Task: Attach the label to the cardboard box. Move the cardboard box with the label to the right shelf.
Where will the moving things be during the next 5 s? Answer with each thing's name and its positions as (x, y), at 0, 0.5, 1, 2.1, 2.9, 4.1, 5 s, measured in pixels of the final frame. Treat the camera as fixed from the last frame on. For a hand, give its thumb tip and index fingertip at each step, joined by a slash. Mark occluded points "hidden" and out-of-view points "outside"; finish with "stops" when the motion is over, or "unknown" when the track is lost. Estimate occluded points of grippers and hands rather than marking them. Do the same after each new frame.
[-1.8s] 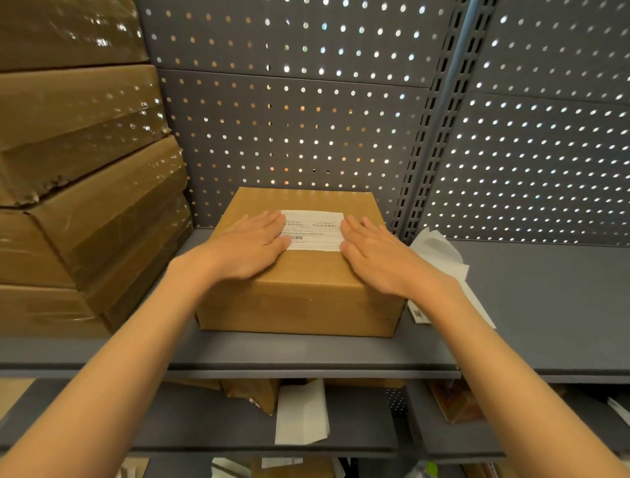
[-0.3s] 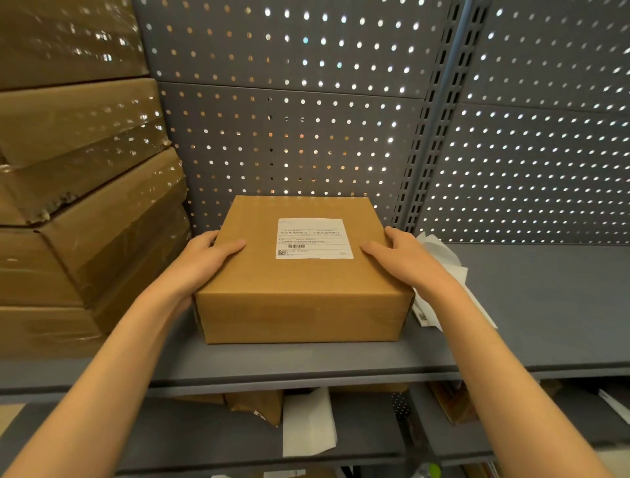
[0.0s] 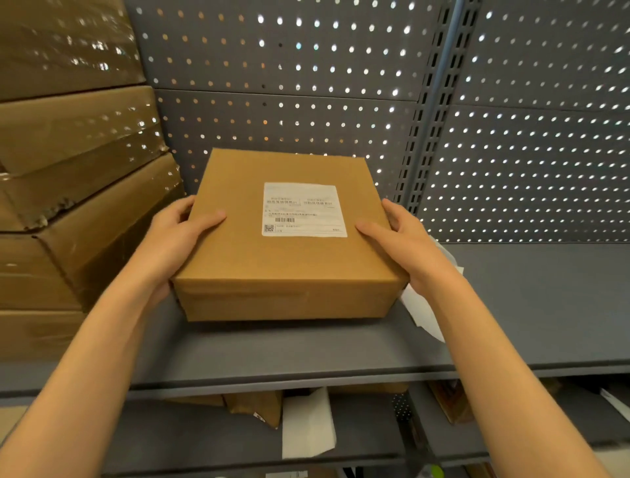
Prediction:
cardboard box with shipping label: (290, 237) (387, 165) (558, 170) outside outside outside outside
left hand: (225, 204)/(211, 190) (301, 128)/(277, 102) (479, 142)/(430, 118) outside outside outside outside
right hand: (356, 219)/(371, 197) (460, 168)/(475, 133) (609, 168)/(609, 131) outside outside outside outside

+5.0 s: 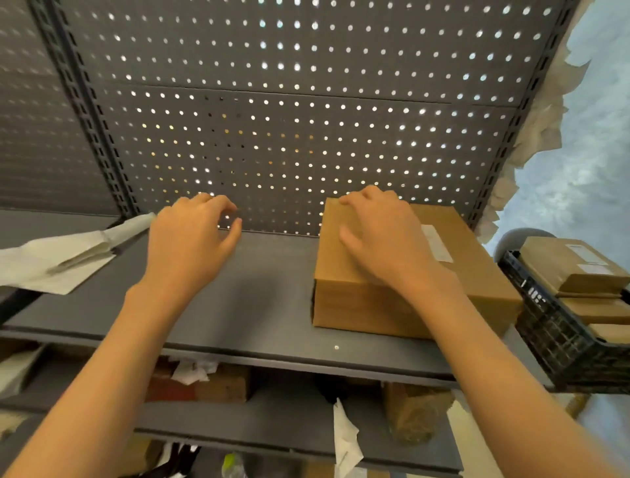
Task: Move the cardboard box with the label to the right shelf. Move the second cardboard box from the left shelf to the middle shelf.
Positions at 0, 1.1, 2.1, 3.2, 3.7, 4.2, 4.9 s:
left hand: (235, 217)/(229, 211) outside outside outside unknown
right hand: (341, 215)/(337, 192) outside outside outside outside outside outside

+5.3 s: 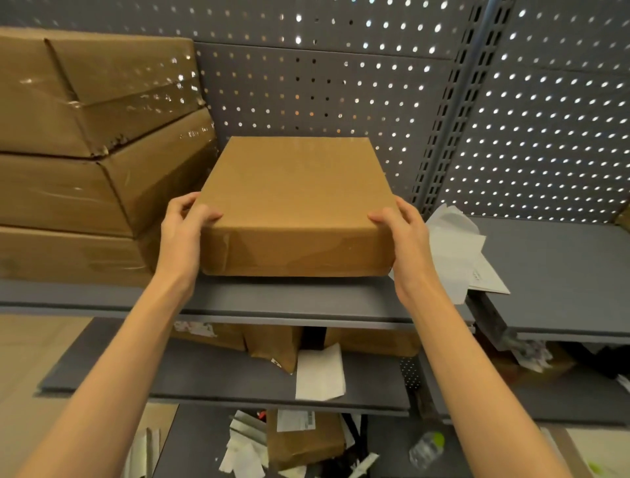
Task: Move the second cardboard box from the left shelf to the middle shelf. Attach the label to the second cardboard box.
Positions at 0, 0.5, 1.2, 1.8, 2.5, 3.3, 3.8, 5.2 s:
taped brown cardboard box: (297, 209) (294, 226) stops
white shipping label: hidden hidden hidden hidden hidden (475, 217) (476, 212) (463, 200)
strip of labels with white backing paper: (453, 251) (453, 251) (453, 251) (453, 251) (458, 239) (457, 237) (467, 240) (434, 260)
left hand: (216, 207)/(207, 189) (224, 216)/(212, 202) (247, 189)/(237, 162) (428, 206)/(422, 186) (490, 184)/(463, 203) (439, 210)/(457, 195) (469, 183)/(463, 186) (464, 162)/(463, 165)
right hand: (371, 208)/(380, 193) (367, 229)/(375, 215) (377, 217)/(400, 192) (491, 242)/(468, 218) (469, 227)/(458, 230) (473, 178)/(463, 179) (474, 177)/(475, 178) (485, 192)/(478, 184)

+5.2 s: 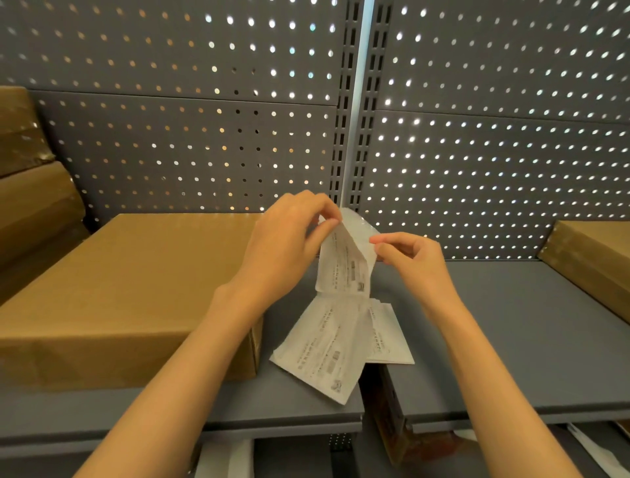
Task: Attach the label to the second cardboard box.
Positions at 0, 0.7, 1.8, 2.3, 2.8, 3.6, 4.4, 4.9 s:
white shipping label: (342, 261) (297, 205) (273, 204) (269, 253) (255, 253) (272, 243) (232, 222) (192, 237)
strip of labels with white backing paper: (333, 325) (325, 289) (319, 311) stops
left hand: (336, 218)/(338, 221) (266, 161)/(274, 164) (276, 228)/(267, 161) (261, 267)/(277, 196) (249, 270)/(253, 201) (241, 246)/(248, 215) (191, 222)/(188, 204) (158, 257)/(137, 180)
right hand: (378, 245)/(369, 237) (388, 253)/(380, 245) (333, 198)/(322, 189) (266, 201)/(253, 183) (257, 210)/(245, 195) (279, 209)/(281, 188) (275, 221)/(273, 204) (237, 257)/(220, 211)

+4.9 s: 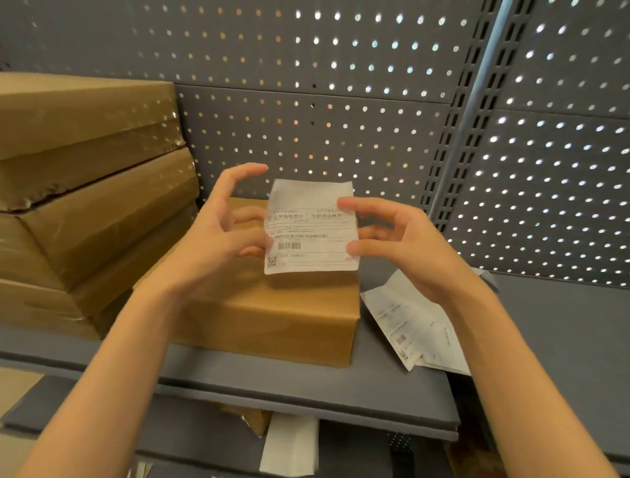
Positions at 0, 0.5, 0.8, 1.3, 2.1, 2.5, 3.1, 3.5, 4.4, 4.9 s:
white shipping label: (311, 227) (270, 222) (264, 232) (270, 235) (271, 242) (267, 240) (266, 239) (261, 244) (261, 243) (265, 247)
left hand: (282, 242)/(274, 171) (246, 183)/(246, 196) (240, 188)/(245, 205) (250, 203)/(251, 218) (252, 225)/(248, 234) (250, 225)/(245, 234) (252, 225)/(237, 236) (250, 224)/(229, 243) (256, 214)/(268, 219) (262, 239)/(282, 237)
right hand: (348, 250)/(337, 204) (306, 251)/(305, 198) (299, 260)/(298, 207) (300, 257)/(299, 227) (298, 260)/(298, 239) (298, 254)/(295, 241) (296, 252)/(294, 241) (290, 253)/(288, 247) (322, 217)/(296, 212) (288, 220)/(291, 240)

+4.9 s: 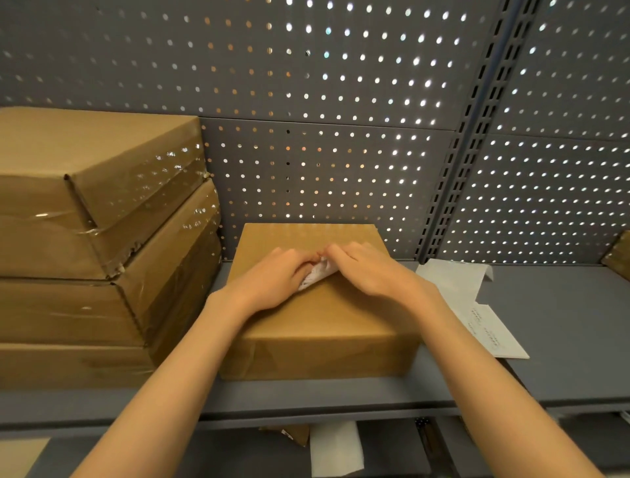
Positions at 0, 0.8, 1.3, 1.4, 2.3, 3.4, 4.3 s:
left hand: (309, 265)/(322, 259) (311, 278)/(323, 267) (288, 285)/(299, 267) (287, 280)/(297, 269) (282, 320)/(295, 280) (309, 272)/(311, 248) (254, 269)/(240, 262)
right hand: (335, 245)/(335, 262) (319, 247)/(325, 272) (355, 271)/(350, 295) (352, 268)/(354, 288) (357, 323)/(362, 311) (317, 269)/(315, 251) (373, 276)/(375, 266)

